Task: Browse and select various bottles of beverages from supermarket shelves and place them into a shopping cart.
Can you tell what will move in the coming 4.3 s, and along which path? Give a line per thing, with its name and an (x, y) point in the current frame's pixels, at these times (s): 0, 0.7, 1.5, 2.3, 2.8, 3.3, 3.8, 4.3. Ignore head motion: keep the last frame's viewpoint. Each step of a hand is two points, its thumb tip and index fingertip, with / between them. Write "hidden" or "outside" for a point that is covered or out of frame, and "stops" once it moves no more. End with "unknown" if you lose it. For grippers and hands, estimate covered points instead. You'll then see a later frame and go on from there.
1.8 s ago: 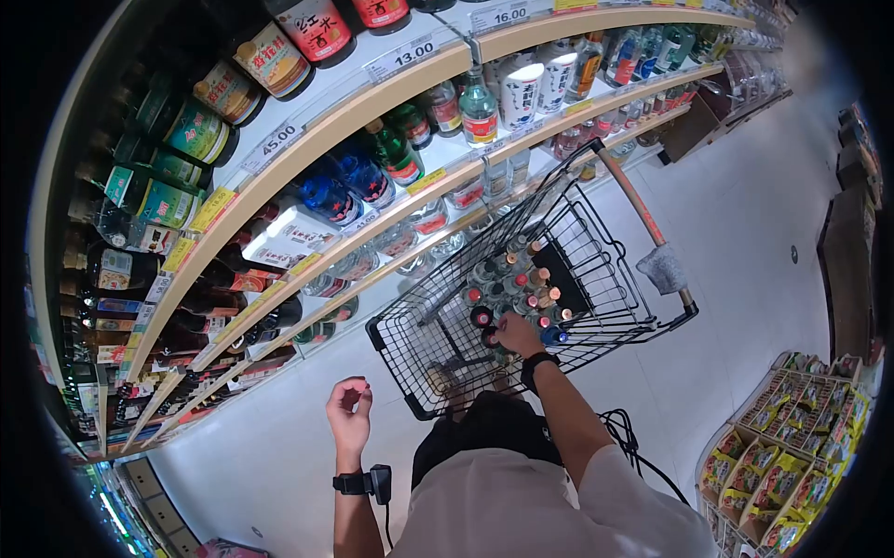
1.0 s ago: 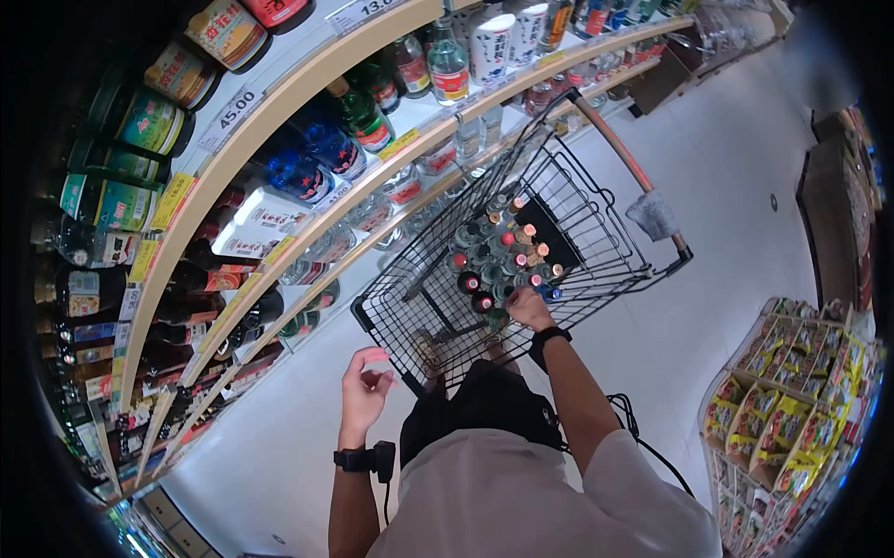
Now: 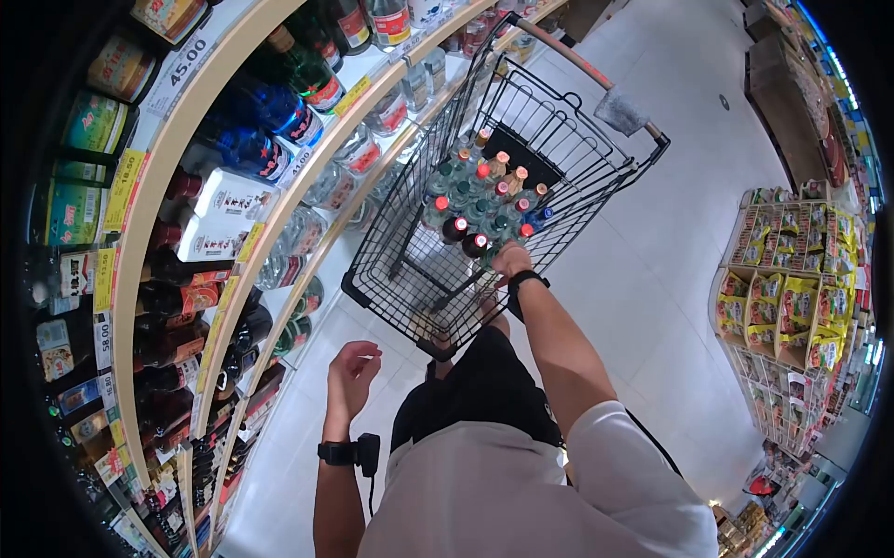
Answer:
green glass liquor bottle with teal label and gold cap: (489, 257) (484, 260) (484, 290) (343, 272) (380, 177) (482, 101) (541, 102) (596, 106)
left hand: (377, 360)/(373, 348) (387, 368)/(383, 357) (432, 354)/(416, 310) (411, 440)/(336, 382) (483, 408)/(394, 328) (584, 386)/(529, 254) (639, 361)/(594, 224) (677, 376)/(628, 232)
right hand: (494, 261)/(500, 254) (494, 253)/(498, 251) (505, 296)/(524, 286) (358, 492)/(327, 352) (415, 382)/(381, 232) (621, 211)/(524, 127) (702, 175)/(610, 108) (768, 238)/(701, 119)

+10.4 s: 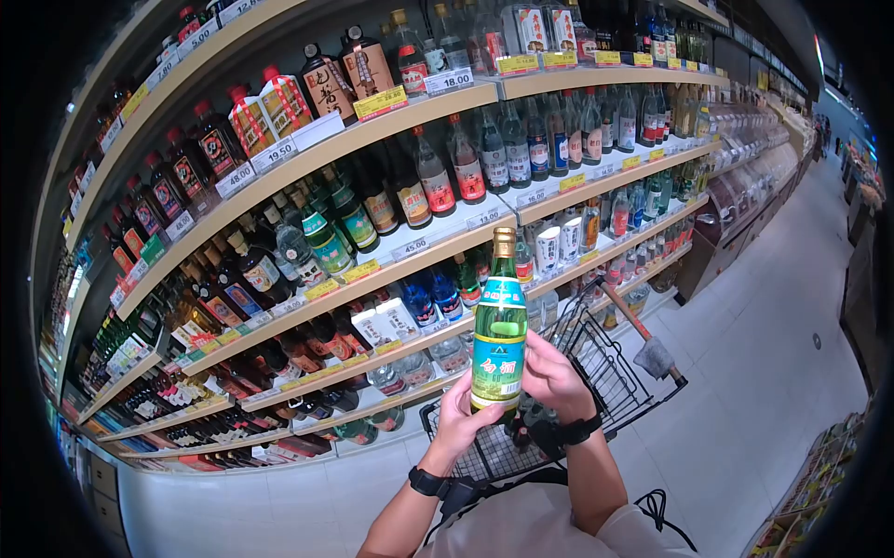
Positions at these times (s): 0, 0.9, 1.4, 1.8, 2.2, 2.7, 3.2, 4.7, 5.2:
green glass liquor bottle with teal label and gold cap: (499, 328) (500, 327) (491, 337) (489, 337) (488, 345) (494, 349) (497, 353) (482, 358) (479, 357)
left hand: (502, 408)/(494, 364) (499, 388)/(471, 343) (457, 388)/(496, 366) (450, 384)/(498, 368) (438, 381)/(500, 376) (454, 367)/(501, 371) (462, 371)/(491, 364) (450, 363)/(473, 341) (447, 362)/(481, 358)
right hand: (526, 352)/(501, 326) (500, 350)/(513, 320) (513, 354)/(498, 314) (512, 356)/(493, 317) (513, 357)/(495, 315) (506, 348)/(508, 313) (487, 379)/(498, 322) (486, 389)/(481, 324) (501, 373)/(475, 325)

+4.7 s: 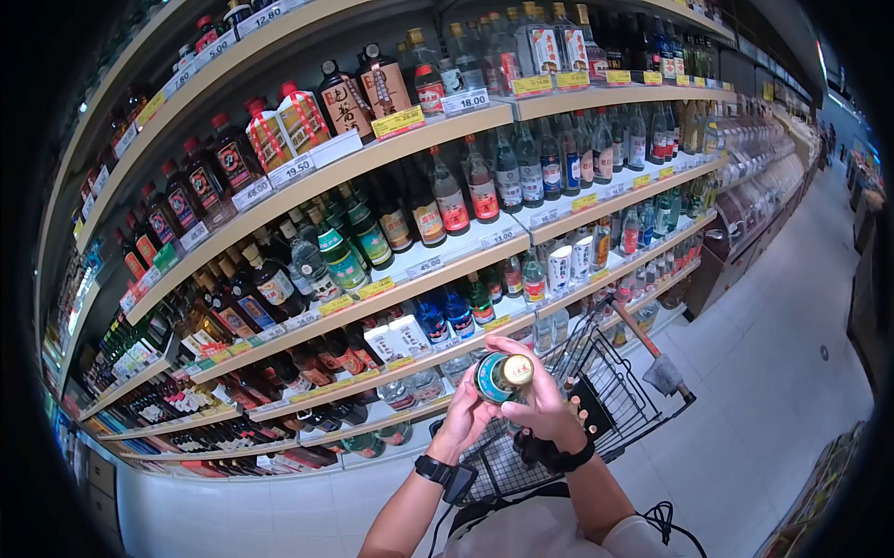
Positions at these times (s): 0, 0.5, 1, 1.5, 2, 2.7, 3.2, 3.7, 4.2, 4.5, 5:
green glass liquor bottle with teal label and gold cap: (497, 377) (495, 375) (504, 371) (509, 367) (501, 371) (497, 372) (504, 344) (511, 341) (502, 345) (492, 344) (455, 344)
left hand: (466, 381)/(488, 359) (462, 379)/(495, 376) (476, 390)/(497, 375) (486, 393)/(500, 382) (465, 401)/(518, 403) (469, 364)/(516, 372) (487, 369)/(501, 355) (495, 375)/(491, 350) (484, 377)/(484, 355) (480, 383)/(471, 352) (425, 378)/(439, 353)
right hand: (503, 407)/(498, 344) (518, 391)/(492, 345) (523, 382)/(505, 335) (531, 365)/(513, 328) (505, 371)/(514, 325) (502, 349)/(503, 330) (513, 347)/(514, 301) (512, 338)/(508, 309) (498, 345)/(503, 312) (481, 345)/(493, 309) (451, 342)/(456, 312)

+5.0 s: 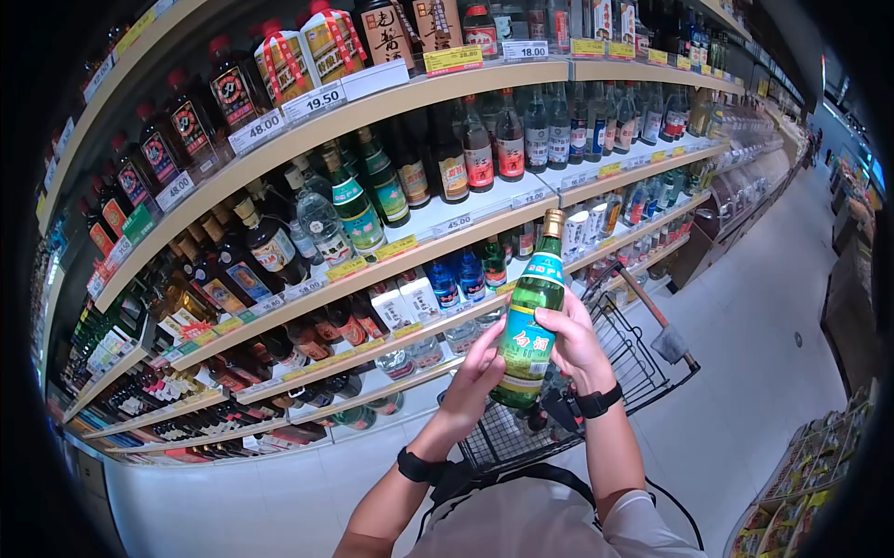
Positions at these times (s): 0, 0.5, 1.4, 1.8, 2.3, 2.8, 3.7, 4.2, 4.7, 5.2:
green glass liquor bottle with teal label and gold cap: (532, 315) (470, 315) (464, 275) (471, 267) (452, 227) (441, 205) (400, 186) (396, 190) (386, 193) (390, 193)
left hand: (504, 357)/(504, 324) (439, 345)/(466, 328) (492, 335)/(467, 306) (470, 311)/(430, 285) (443, 275)/(406, 246) (429, 258)/(389, 230) (408, 289)/(388, 261) stops
right hand: (534, 313)/(530, 278) (466, 316)/(488, 277) (458, 288)/(467, 241) (467, 235)/(475, 231) (432, 227)/(451, 211) (426, 200)/(441, 189) (382, 193)/(404, 172) (391, 208)/(404, 174) (378, 214)/(397, 180) (390, 212)/(401, 182)

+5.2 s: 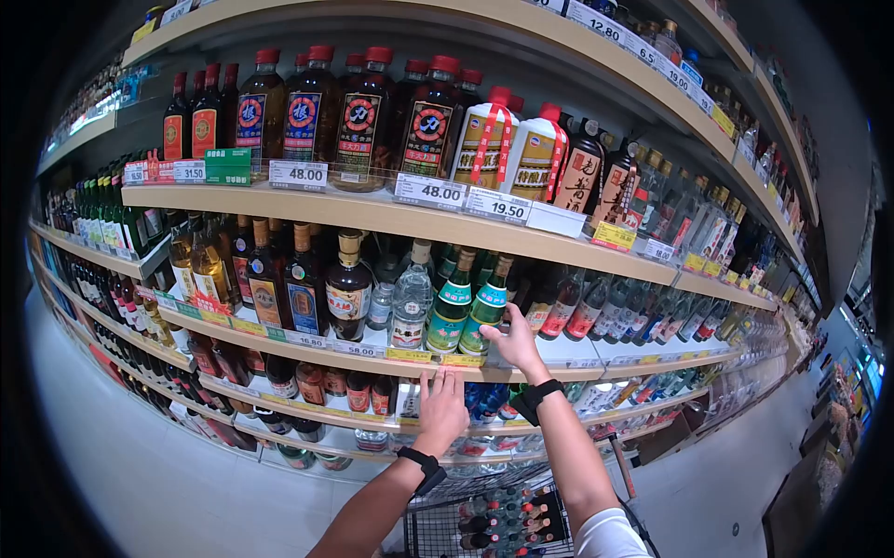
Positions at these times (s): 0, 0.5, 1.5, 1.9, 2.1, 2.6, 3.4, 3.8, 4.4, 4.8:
left hand: (460, 402)/(457, 372) (459, 406)/(456, 371) (456, 401)/(455, 368) (453, 406)/(455, 368) (451, 405)/(456, 370) (427, 490)/(437, 480) (410, 528)/(416, 514) (414, 527)/(417, 516) (410, 539)/(409, 530) (418, 536)/(417, 528)
right hand: (481, 328)/(499, 304) (485, 328)/(503, 300) (492, 494)/(491, 515) (487, 542)/(487, 552) (484, 552)/outside outside (500, 554)/(500, 556) (495, 544)/(500, 540) (485, 532)/(491, 535) (487, 538)/(494, 539)

